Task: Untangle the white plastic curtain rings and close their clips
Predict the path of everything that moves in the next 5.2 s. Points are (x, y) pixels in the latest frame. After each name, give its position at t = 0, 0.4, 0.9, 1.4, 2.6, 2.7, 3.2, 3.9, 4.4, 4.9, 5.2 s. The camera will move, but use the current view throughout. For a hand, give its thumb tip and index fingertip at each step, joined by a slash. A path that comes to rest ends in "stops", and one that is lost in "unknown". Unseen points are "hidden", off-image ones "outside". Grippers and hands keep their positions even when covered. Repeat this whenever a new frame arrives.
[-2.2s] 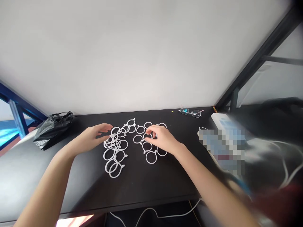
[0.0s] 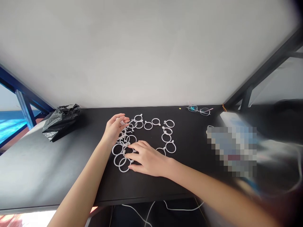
bunch of white curtain rings: (124, 122) (123, 121) (123, 121) (119, 119) (120, 123) (121, 122) (117, 120) (115, 117) (121, 118) (129, 122) (134, 125)
white curtain ring: (125, 165) (124, 167) (124, 170) (125, 165) (129, 180) (129, 180) (129, 180) (129, 180) (131, 177) (148, 146) hidden
white curtain ring: (120, 160) (121, 161) (119, 160) (121, 157) (128, 151) (134, 149) (140, 144) (131, 153) (131, 169) (148, 140) (152, 134)
white curtain ring: hidden hidden (130, 157) hidden (136, 160) (141, 157) (144, 153) (135, 164) (124, 165) (144, 146) (145, 141)
left hand: (125, 116)/(124, 115) (129, 118)/(128, 117) (130, 119)/(129, 119) (130, 127)/(131, 118) (122, 132)/(131, 124) (123, 132)/(130, 126) (125, 127)/(128, 118) (125, 121)/(125, 116) (119, 112)/(124, 110) (118, 110)/(135, 112) (123, 112)/(142, 116)
right hand: (128, 167)/(126, 158) (125, 169)/(125, 162) (125, 168)/(126, 151) (127, 159)/(126, 149) (137, 153)/(133, 154) (141, 151)/(139, 154) (147, 147)/(142, 147) (138, 158)/(134, 156) (131, 171)/(125, 171) (151, 142)/(145, 139) (153, 133)/(150, 130)

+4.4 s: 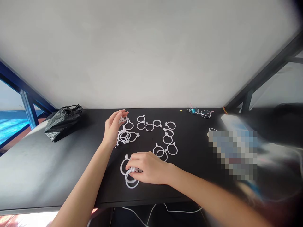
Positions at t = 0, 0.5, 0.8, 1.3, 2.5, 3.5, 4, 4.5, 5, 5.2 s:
bunch of white curtain rings: (123, 120) (131, 124) (137, 127) (142, 129) (142, 128) (147, 133) (151, 136) (148, 134) stops
white curtain ring: (132, 180) (149, 148) hidden hidden hidden hidden hidden hidden hidden hidden
white curtain ring: (132, 172) (149, 142) (153, 136) (152, 136) (156, 133) hidden hidden hidden hidden hidden
white curtain ring: (126, 167) (147, 148) (148, 144) stops
left hand: (122, 113)/(126, 112) (121, 112)/(137, 114) (126, 114)/(144, 118) (145, 129)/(150, 126) (147, 128)/(144, 126) (145, 130)/(147, 119) (152, 151)/(157, 123) (146, 138)/(156, 127) (144, 141)/(149, 143) (142, 141)/(145, 146)
right hand: (133, 173)/(127, 173) (152, 144)/(147, 141) (154, 135)/(151, 132) (153, 135)/(150, 132) (153, 132)/(152, 129) (152, 132)/(151, 129) (146, 142)/(150, 122) (150, 140)/(155, 119) (151, 130)/(148, 139) (149, 138)/(146, 139)

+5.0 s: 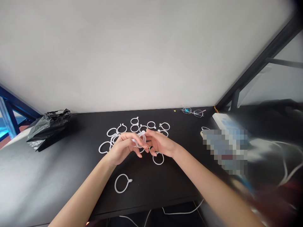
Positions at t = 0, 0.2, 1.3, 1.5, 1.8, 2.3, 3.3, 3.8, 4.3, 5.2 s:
bunch of white curtain rings: (141, 138) (142, 137) (141, 138) (135, 136) (135, 137) (138, 143) (139, 139) (137, 142) (92, 144) (88, 150)
left hand: (137, 144)/(142, 146) (135, 144)/(138, 149) (139, 139)/(144, 125) (142, 136)/(145, 127) (143, 135)/(145, 128) (143, 143)/(148, 137) (139, 139)/(144, 134) (144, 133)/(144, 136) (97, 142)/(87, 147) (102, 152)/(102, 148)
right hand: (144, 132)/(141, 141) (142, 141)/(139, 142) (138, 146)/(140, 131) (140, 141)/(139, 131) (139, 139)/(137, 138) (139, 138)/(140, 150) (137, 143)/(140, 150) (137, 149)/(136, 153) (157, 121)/(157, 121) (140, 127)/(136, 127)

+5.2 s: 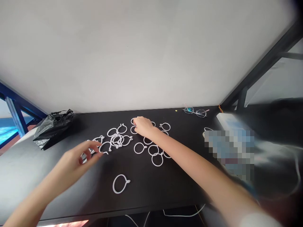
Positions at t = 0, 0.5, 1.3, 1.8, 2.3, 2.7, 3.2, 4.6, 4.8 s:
white curtain ring: (139, 148) (139, 148) (139, 148) (139, 151) (138, 134) hidden hidden hidden hidden
white curtain ring: (120, 184) (120, 182) (120, 165) hidden hidden hidden hidden hidden hidden
white curtain ring: (134, 121) (134, 121) (142, 122) (149, 131) hidden hidden hidden hidden hidden
white curtain ring: (134, 130) (136, 127) (143, 124) (150, 133) hidden hidden hidden hidden hidden
white curtain ring: (144, 130) (144, 130) (148, 130) (149, 134) hidden hidden hidden hidden hidden
bunch of white curtain rings: hidden hidden hidden hidden (152, 130) (148, 132) (139, 135) (143, 143) (144, 147)
left hand: (101, 153)/(101, 149) (114, 177)/(119, 177) (125, 163)/(129, 164) (135, 147)/(137, 148) (141, 131)/(140, 127) (140, 131)/(145, 127) (133, 127)/(142, 123) (136, 137)/(153, 134) (137, 137)/(155, 139)
right hand: (140, 128)/(136, 127) (139, 124)/(136, 126) (142, 119)/(143, 121) (152, 129)/(150, 129) (151, 131)/(156, 130) (151, 139)/(149, 134) (152, 138)/(151, 137) (148, 149)/(145, 132) (147, 146)/(147, 136)

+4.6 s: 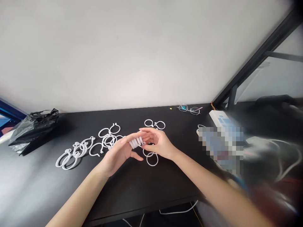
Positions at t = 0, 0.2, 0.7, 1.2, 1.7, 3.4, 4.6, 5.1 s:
bunch of white curtain rings: (136, 143) (137, 146) (143, 146) (139, 145) (141, 140) (96, 137) stops
white curtain ring: (142, 141) (142, 141) (142, 141) (142, 141) (142, 141) (142, 141) (141, 134) (143, 138)
white curtain ring: (148, 151) (148, 151) (148, 151) (148, 151) (148, 151) (148, 151) (148, 151) (144, 145)
bunch of white curtain rings: hidden hidden hidden hidden hidden hidden (159, 143) (161, 131)
left hand: (129, 137)/(147, 133) (130, 137)/(149, 138) (153, 166)/(159, 167) (146, 148)/(144, 159) (142, 144)/(128, 151) (101, 139)/(96, 142) (150, 153)/(148, 147) (141, 141)/(143, 139)
right hand: (142, 148)/(138, 130) (141, 145)/(141, 134) (140, 149)/(133, 150) (141, 136)/(138, 149) (139, 150)/(142, 140) (160, 121)/(156, 124) (164, 146)/(161, 144) (159, 129)/(157, 130)

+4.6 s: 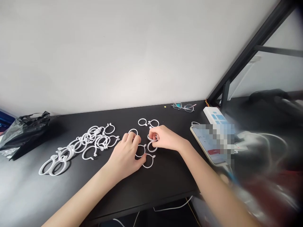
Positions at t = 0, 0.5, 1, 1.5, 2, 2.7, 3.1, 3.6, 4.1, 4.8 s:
white curtain ring: (148, 161) (148, 161) (153, 170) (153, 170) (154, 145) (153, 146) (153, 146) hidden hidden hidden
white curtain ring: (133, 134) (135, 137) (141, 152) (145, 148) (138, 147) (129, 137) hidden hidden hidden hidden
white curtain ring: (140, 151) (136, 145) (144, 157) (146, 159) (140, 149) (127, 139) hidden hidden hidden hidden
bunch of white curtain rings: (152, 142) (153, 130) (153, 127) (153, 127) (150, 129) (141, 130) (132, 134) (128, 138) (132, 140) (134, 140)
left hand: (143, 152)/(141, 146) (134, 141)/(135, 138) (148, 155)/(149, 153) (149, 162)/(151, 157) (143, 147)/(144, 139) (130, 129)/(135, 126) (126, 128)/(136, 125) (125, 130)/(135, 134) (131, 134)/(141, 141) (145, 149)/(152, 155)
right hand: (157, 145)/(154, 143) (151, 128)/(149, 129) (152, 122)/(150, 124) (152, 122)/(151, 124) (148, 127)/(148, 128) (141, 135)/(141, 135) (139, 137)/(139, 135) (136, 142)/(137, 143) (139, 144)/(138, 147) (134, 140)/(132, 132)

